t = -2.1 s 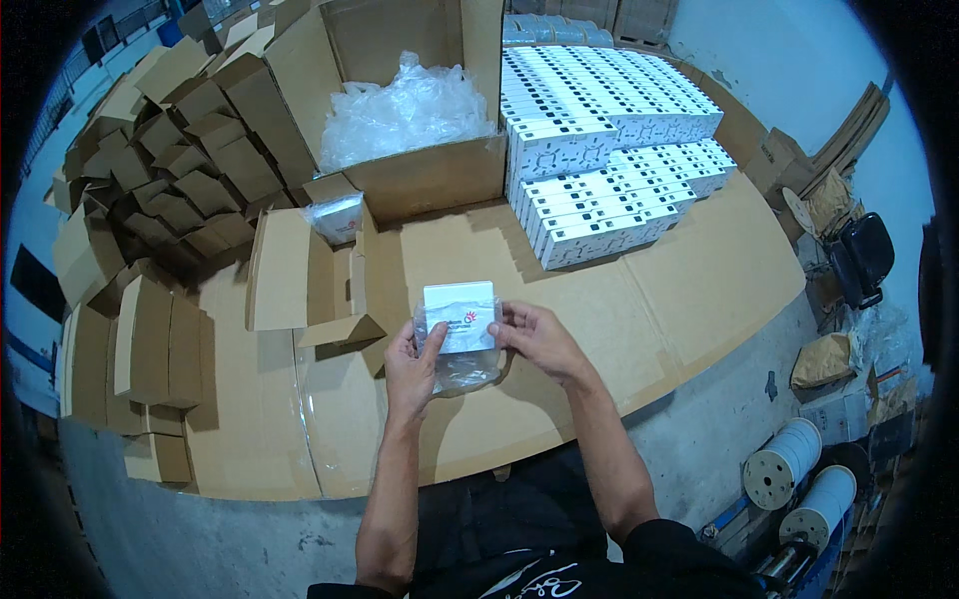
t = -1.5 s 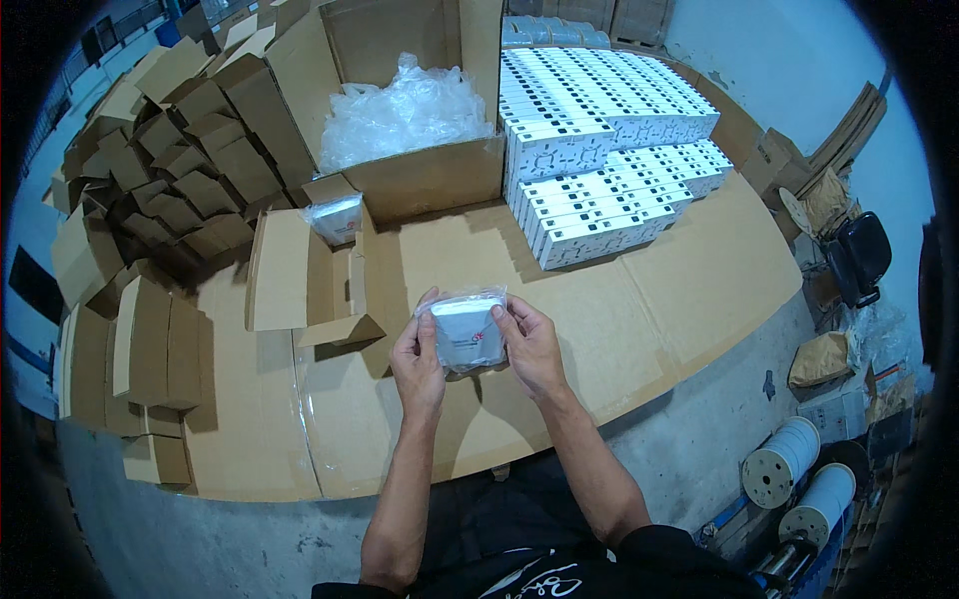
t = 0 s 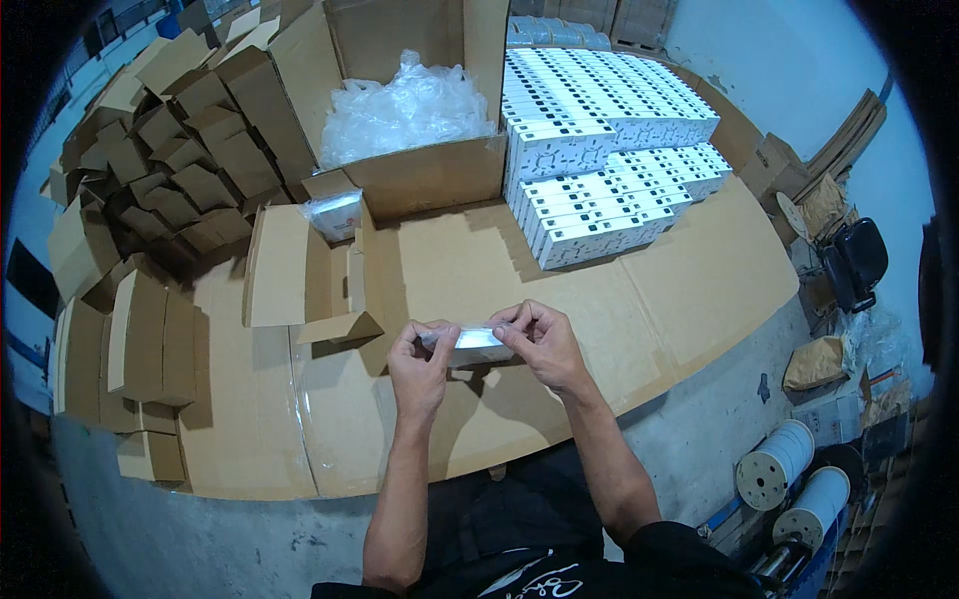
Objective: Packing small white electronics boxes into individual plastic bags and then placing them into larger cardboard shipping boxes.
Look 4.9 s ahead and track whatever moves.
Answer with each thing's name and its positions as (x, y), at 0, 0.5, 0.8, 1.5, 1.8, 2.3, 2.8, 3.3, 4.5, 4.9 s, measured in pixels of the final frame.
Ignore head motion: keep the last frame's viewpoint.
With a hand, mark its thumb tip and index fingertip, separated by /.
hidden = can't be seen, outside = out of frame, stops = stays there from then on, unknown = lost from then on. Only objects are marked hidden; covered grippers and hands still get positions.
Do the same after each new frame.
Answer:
small white electronics box: (472, 344) (474, 338) (476, 340) (481, 308) (417, 228) (353, 200) (345, 207) (342, 219) stops
clear plastic bag: (469, 344) (471, 338) (473, 340) (475, 305) (404, 225) (340, 199) (331, 207) (330, 218) stops
left hand: (453, 331)/(447, 338) (454, 319)/(427, 302) (456, 330)/(449, 308) (467, 356)/(431, 312) (470, 367)/(454, 335) (468, 360)/(459, 341) (471, 359)/(462, 343) (474, 362)/(464, 342) (450, 367)/(448, 351) (442, 362)/(443, 350)
right hand: (497, 331)/(510, 338) (506, 344)/(496, 322) (498, 344)/(491, 322) (507, 314)/(504, 301) (449, 240)/(443, 225) (380, 193)/(374, 183) (367, 198)/(361, 185) (358, 217)/(349, 205) (602, 193)/(603, 166) (685, 221)/(681, 196)

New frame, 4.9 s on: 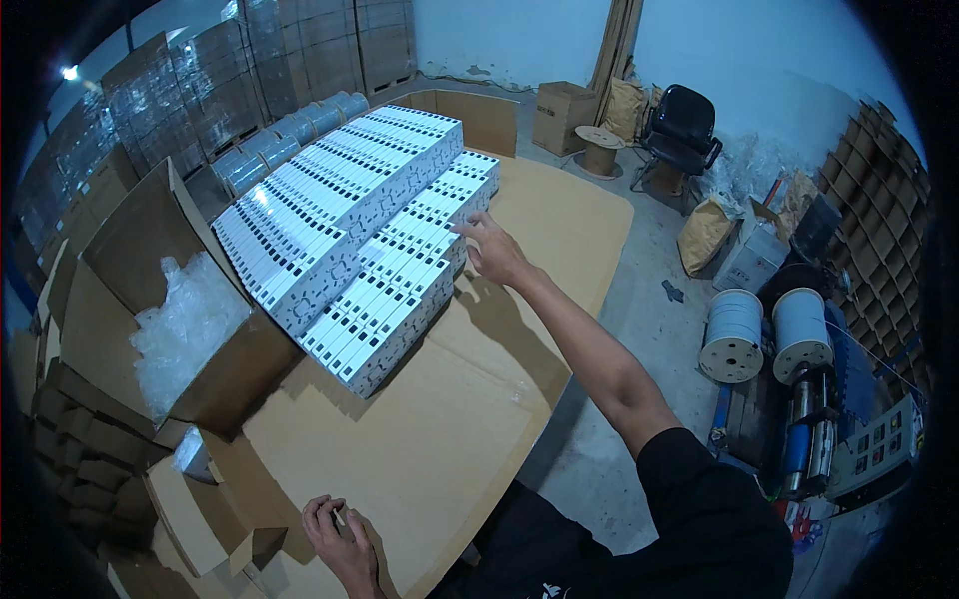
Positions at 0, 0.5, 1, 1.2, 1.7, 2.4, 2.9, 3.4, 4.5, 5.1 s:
small white electronics box: (456, 247) (454, 255) (448, 252) (451, 247) (452, 245) (472, 244) (453, 320) (322, 463) (301, 474) (301, 474)
right hand: (472, 249)/(454, 230) (464, 260)/(460, 235) (458, 256)/(459, 232) (461, 251)/(462, 227) (464, 254)/(462, 227) (486, 237)/(479, 226) (476, 313)/(473, 298) (362, 466)/(346, 454) (378, 457)/(355, 432) (377, 468)/(360, 444)

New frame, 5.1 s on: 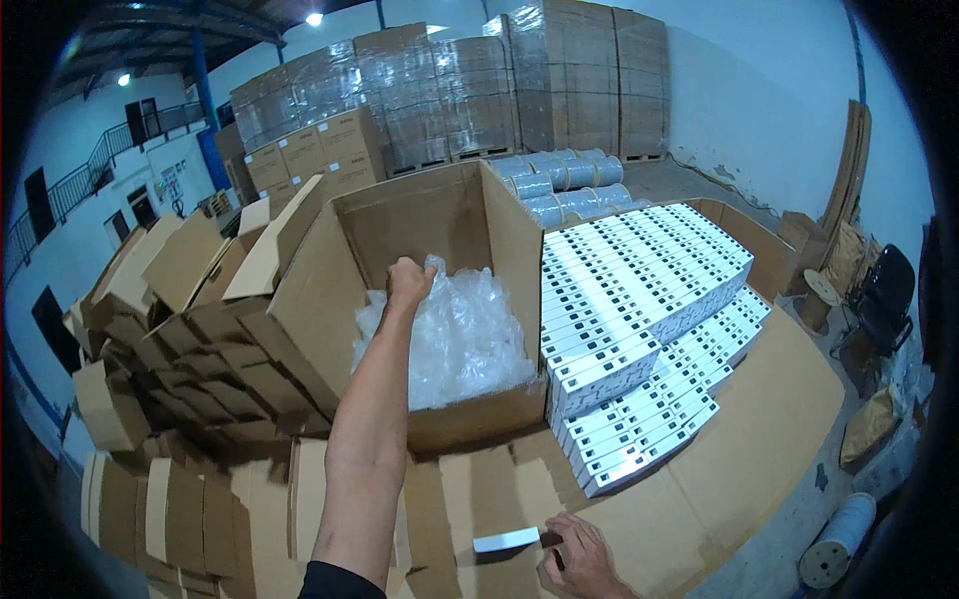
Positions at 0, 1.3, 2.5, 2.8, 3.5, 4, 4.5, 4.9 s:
clear plastic bag: (430, 274) (516, 580) outside outside (518, 597) outside stops
left hand: (435, 272)/(419, 278) (503, 577)/(502, 559) (473, 578)/(483, 582) (478, 582)/(489, 584) outside/(491, 584) outside/(514, 596) stops
right hand: (552, 554)/(554, 528) (550, 594)/(568, 558) (535, 589)/(540, 574) (561, 565)/(552, 563) (557, 580)/(550, 587) outside/(517, 588) outside/(532, 594) outside/(533, 595)

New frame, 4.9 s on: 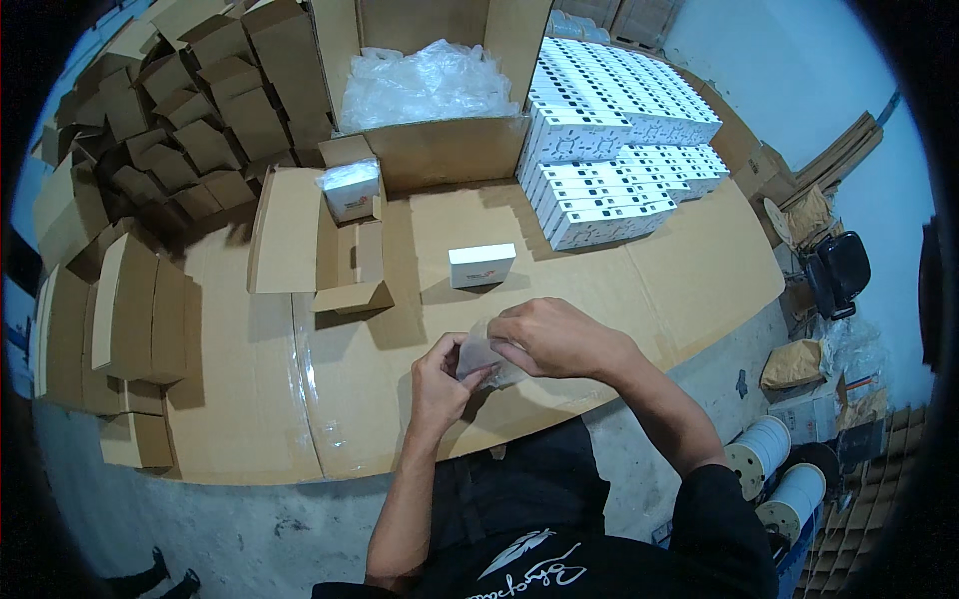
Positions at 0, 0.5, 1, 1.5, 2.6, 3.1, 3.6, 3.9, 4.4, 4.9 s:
small white electronics box: (481, 265) (481, 265) (481, 265) (481, 265) (493, 278) (487, 300) (472, 309) (472, 311) (473, 334) (478, 329)
clear plastic bag: (487, 356) (495, 360) (489, 361) (481, 333) (473, 336) (474, 336) (471, 346) (473, 338) (471, 327) (477, 323)
left hand: (496, 368)/(476, 343) (500, 381)/(480, 345) (501, 378)/(482, 346) (492, 370)/(471, 337) (483, 366)/(459, 335) (484, 362)/(458, 333) (451, 323)/(450, 317) (449, 316)/(450, 309) (426, 308)/(442, 295) (432, 311)/(448, 296)
right hand: (502, 348)/(505, 335) (507, 338)/(494, 335) (492, 374)/(468, 349) (523, 257)/(517, 226) (526, 274)/(534, 257) (512, 285)/(516, 270) (501, 295)/(501, 276) (495, 315)/(485, 307) (491, 317)/(487, 296) (493, 324)/(491, 300)

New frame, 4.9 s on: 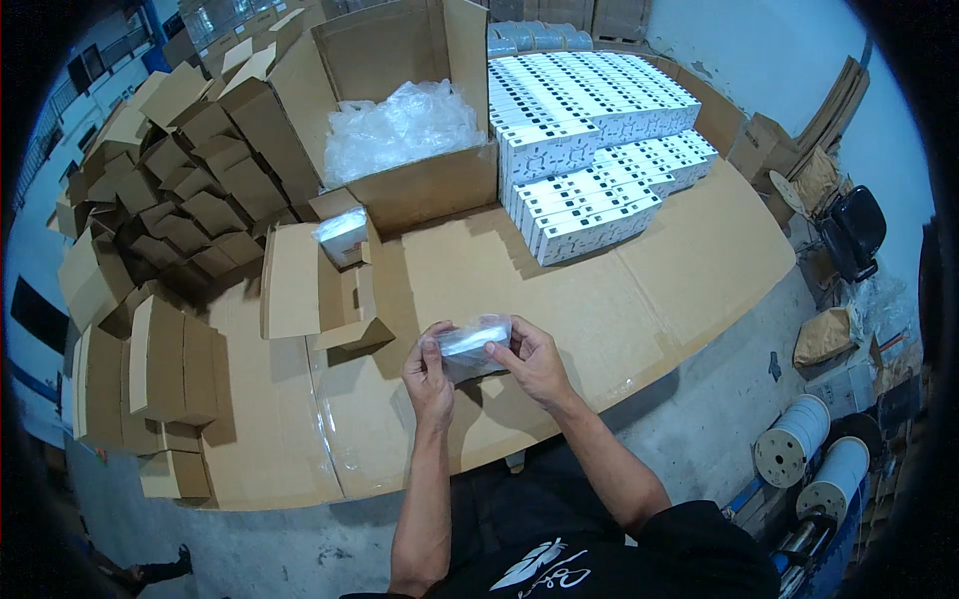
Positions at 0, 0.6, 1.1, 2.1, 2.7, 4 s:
small white electronics box: (472, 353) (477, 363) (481, 357) (475, 358) (406, 226) (349, 243)
clear plastic bag: (472, 347) (474, 363) (476, 355) (472, 359) (408, 223) (351, 242)
left hand: (428, 341)/(443, 326) (467, 365)/(467, 358) (456, 343)/(437, 335) (471, 367)/(466, 350) (467, 393)/(447, 364) (462, 391)/(450, 368)
right hand: (486, 346)/(483, 324) (504, 356)/(497, 355) (507, 337)/(506, 325) (500, 359)/(498, 341) (447, 232)/(440, 218) (368, 244)/(369, 234)

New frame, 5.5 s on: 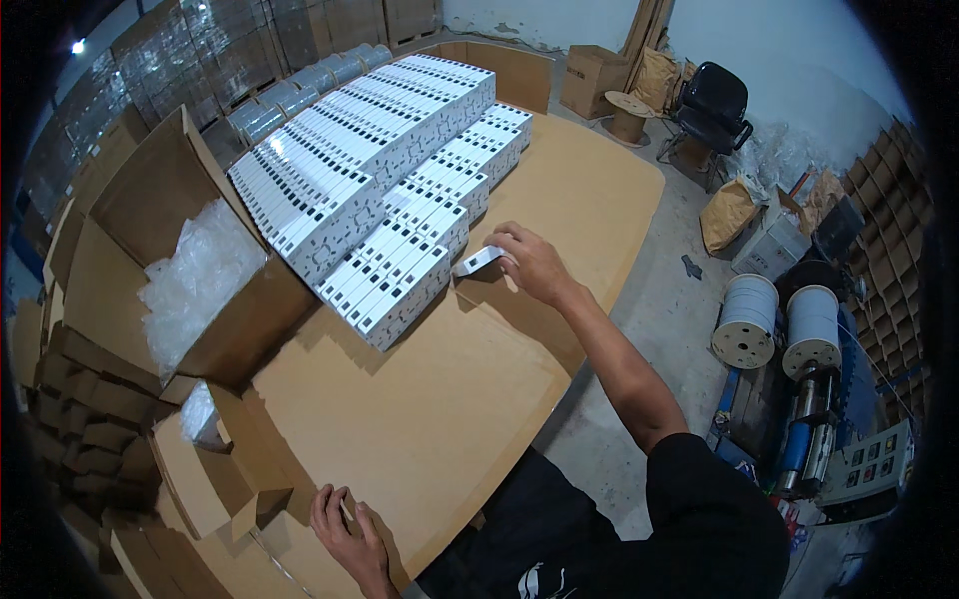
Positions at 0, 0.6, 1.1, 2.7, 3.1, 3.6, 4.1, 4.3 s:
small white electronics box: (478, 265) (366, 447) (332, 419) (322, 436) stops
clear plastic bag: hidden hidden hidden (170, 272) (126, 217) (311, 466) (372, 487) (373, 488)
left hand: (357, 510)/(342, 494) (342, 457)/(348, 439) (333, 440)/(304, 422) (159, 268)/(157, 267) (121, 226)/(119, 228) (293, 477)/(288, 465) (340, 482)/(342, 470) (331, 487)/(334, 479)
right hand: (502, 266)/(489, 249) (397, 435)/(376, 420) (372, 409)/(368, 389) (400, 424)/(381, 396) (401, 420)/(383, 394) (390, 441)/(379, 408) (395, 474)/(394, 467) (396, 478)/(391, 468)

